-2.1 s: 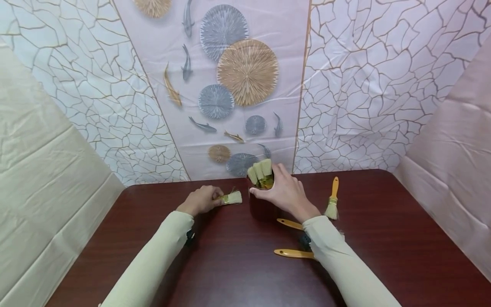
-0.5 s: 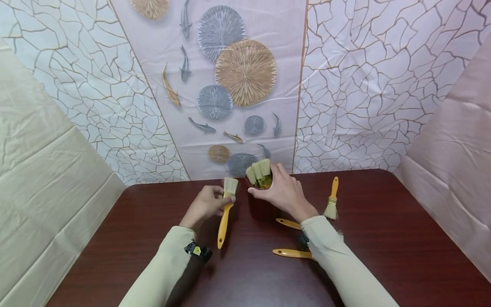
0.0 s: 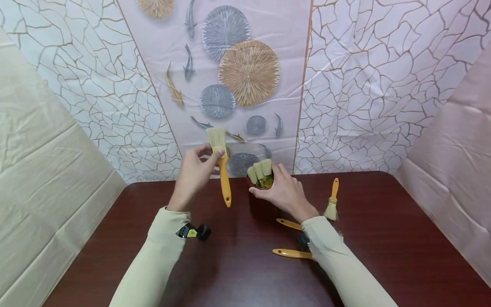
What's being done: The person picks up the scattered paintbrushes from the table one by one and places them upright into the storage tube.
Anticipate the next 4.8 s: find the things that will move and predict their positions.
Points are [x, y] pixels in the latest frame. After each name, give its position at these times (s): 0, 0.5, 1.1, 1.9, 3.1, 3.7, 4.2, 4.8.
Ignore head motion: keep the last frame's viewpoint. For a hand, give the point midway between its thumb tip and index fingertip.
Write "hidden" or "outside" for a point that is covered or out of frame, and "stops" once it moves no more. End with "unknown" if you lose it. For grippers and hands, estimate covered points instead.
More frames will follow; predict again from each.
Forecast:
wide yellow-handled paintbrush: [222, 163] [230, 142] [247, 148] [264, 180] [260, 187] stops
left hand: [230, 150] [235, 134] [249, 135] [269, 167] [255, 175] [270, 180] stops
right hand: [264, 176] [264, 176] [264, 175] [264, 178] [268, 167] [273, 166] [323, 180] [340, 204]

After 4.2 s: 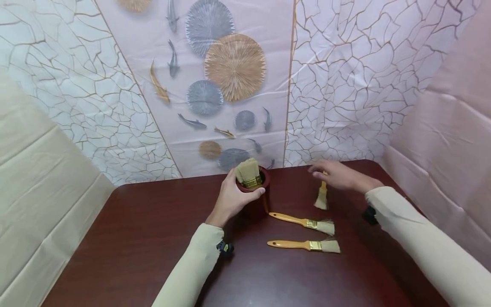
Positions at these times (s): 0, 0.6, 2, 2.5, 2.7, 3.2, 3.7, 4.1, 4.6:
yellow-handled paintbrush: [323, 187] [326, 194] [309, 194] [287, 162] [275, 148] [260, 164] [260, 178] [258, 179] hidden
right hand: [312, 172] [329, 194] [304, 191] [285, 151] [275, 137] [260, 150] [260, 167] [262, 170] [296, 189]

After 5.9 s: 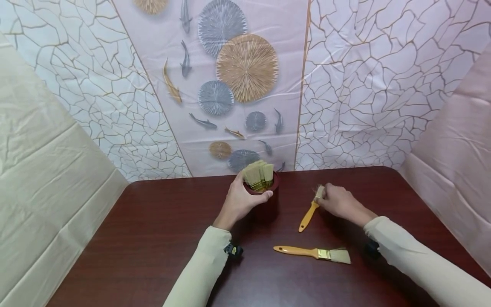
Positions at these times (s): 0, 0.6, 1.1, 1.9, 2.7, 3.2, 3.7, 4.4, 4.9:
yellow-handled paintbrush: [314, 207] [313, 208] [311, 199] [278, 151] [261, 183] [257, 182] hidden hidden hidden
yellow-handled paintbrush: [312, 252] [312, 252] [312, 252] [312, 252] [312, 252] [312, 252] [312, 252] [313, 247] [315, 223]
right hand: [322, 201] [314, 201] [310, 190] [281, 138] [260, 176] [265, 180] [297, 195] [321, 244] [316, 213]

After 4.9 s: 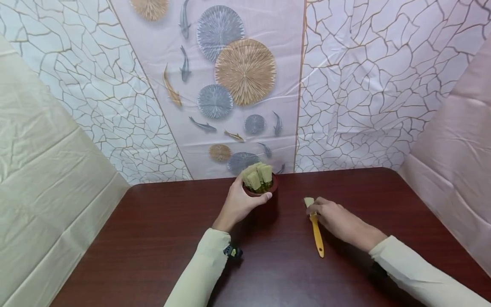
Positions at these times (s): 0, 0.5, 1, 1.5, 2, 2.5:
yellow-handled paintbrush: [315, 224] [315, 224] [312, 230] [307, 201] [280, 154] [266, 171]
right hand: [315, 214] [316, 216] [310, 224] [303, 190] [280, 139] [269, 160]

